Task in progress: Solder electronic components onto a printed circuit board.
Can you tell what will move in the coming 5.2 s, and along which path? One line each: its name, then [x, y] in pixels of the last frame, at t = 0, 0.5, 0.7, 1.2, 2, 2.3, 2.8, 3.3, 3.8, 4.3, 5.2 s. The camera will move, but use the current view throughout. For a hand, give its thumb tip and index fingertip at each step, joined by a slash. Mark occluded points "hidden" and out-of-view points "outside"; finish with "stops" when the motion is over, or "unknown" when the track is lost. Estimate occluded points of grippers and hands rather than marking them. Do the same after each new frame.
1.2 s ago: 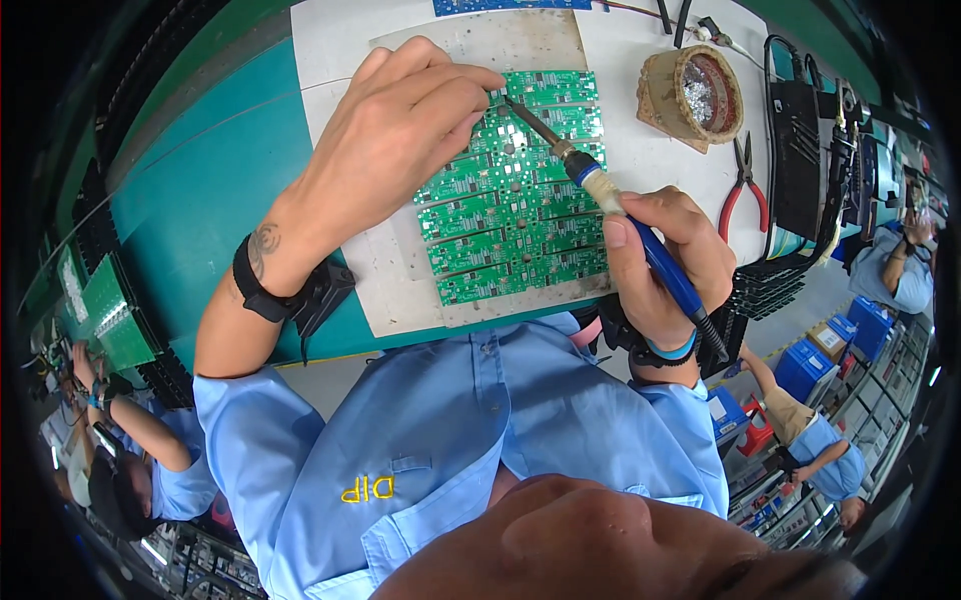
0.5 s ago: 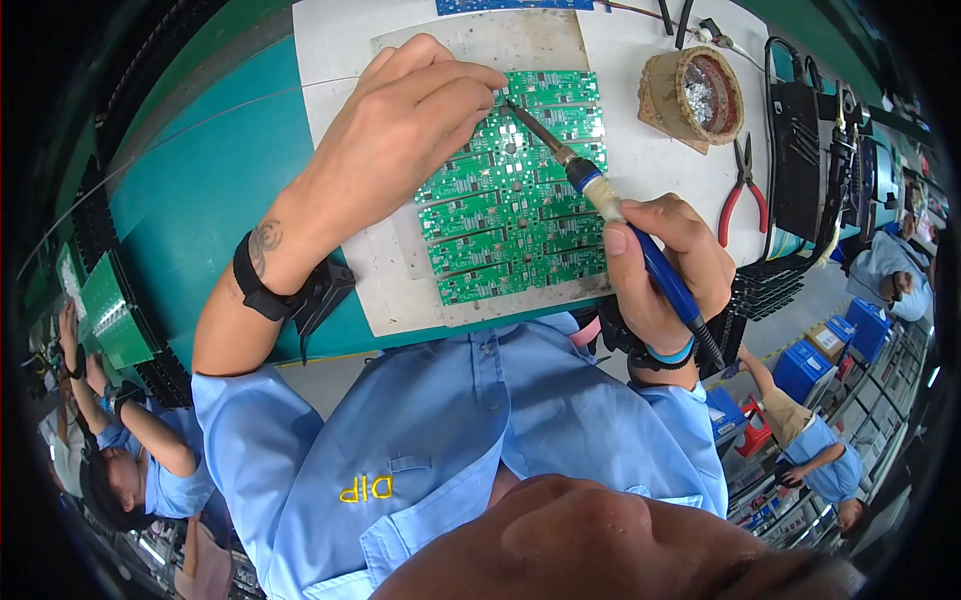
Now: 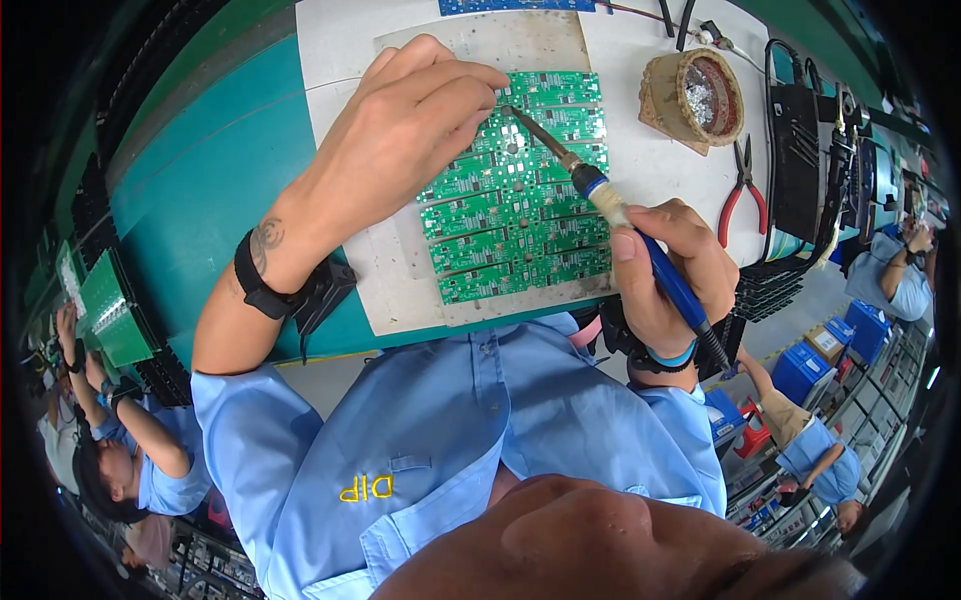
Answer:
blue-handled soldering iron: [619, 217] [720, 205] [691, 212] [622, 184] [680, 167] [680, 168] [680, 173] [679, 186] [634, 202] [613, 194] [609, 196]
thin silver solder wire: [303, 90] [305, 76] [307, 85] [463, 70] [203, 19] outside [185, 47] [194, 54] [246, 127] [249, 126] [269, 122]
left hand: [471, 119]/[484, 104] [449, 79]/[442, 65] [457, 84]/[452, 71] [438, 79]/[430, 64] [417, 26]/[411, 27] [421, 52]/[417, 52] [428, 30]/[419, 29] [435, 21]/[423, 17] [449, 88]/[443, 80] [437, 96]/[439, 92] [455, 103]/[457, 92]
right hand: [605, 230]/[635, 210] [713, 228]/[724, 203] [701, 251]/[711, 205] [647, 222]/[644, 179] [710, 200]/[708, 162] [707, 201]/[706, 162] [708, 205]/[705, 165] [704, 226]/[704, 186] [645, 229]/[654, 202] [619, 218]/[635, 188] [613, 223]/[630, 197]

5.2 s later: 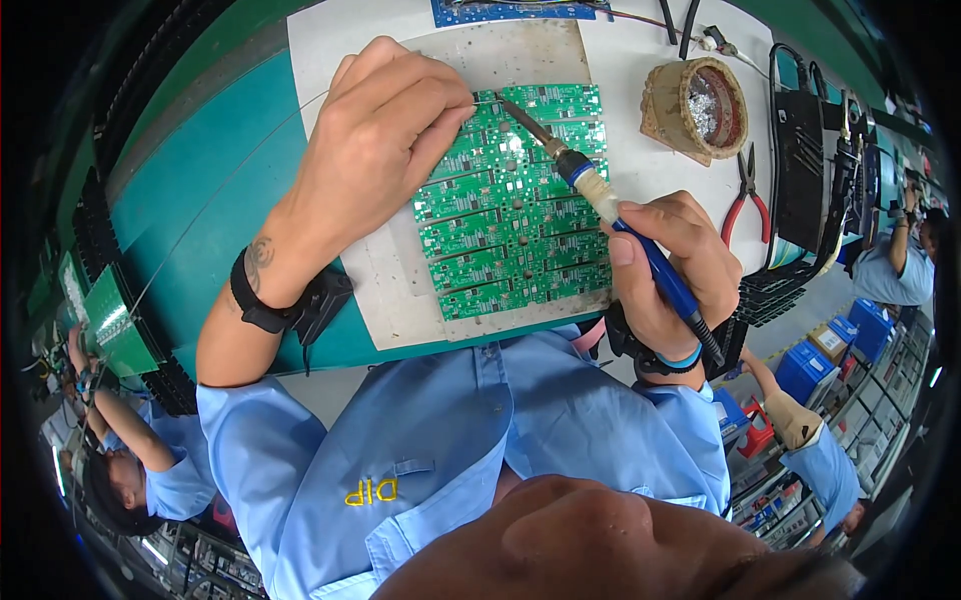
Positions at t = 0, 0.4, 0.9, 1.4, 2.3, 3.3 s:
blue-handled soldering iron: [608, 208] [610, 211] [609, 211] [612, 211] [732, 249] [725, 236]
thin silver solder wire: [270, 135] [271, 135] [279, 133] hidden hidden [85, 296]
green circuit board panel: [510, 201] [510, 201] [510, 201] [510, 201] [510, 201] [517, 241]
right hand: [612, 233]/[629, 208] [613, 234]/[628, 207] [615, 236]/[632, 207] [625, 237]/[637, 206] [717, 275]/[734, 240] [661, 252]/[712, 227]

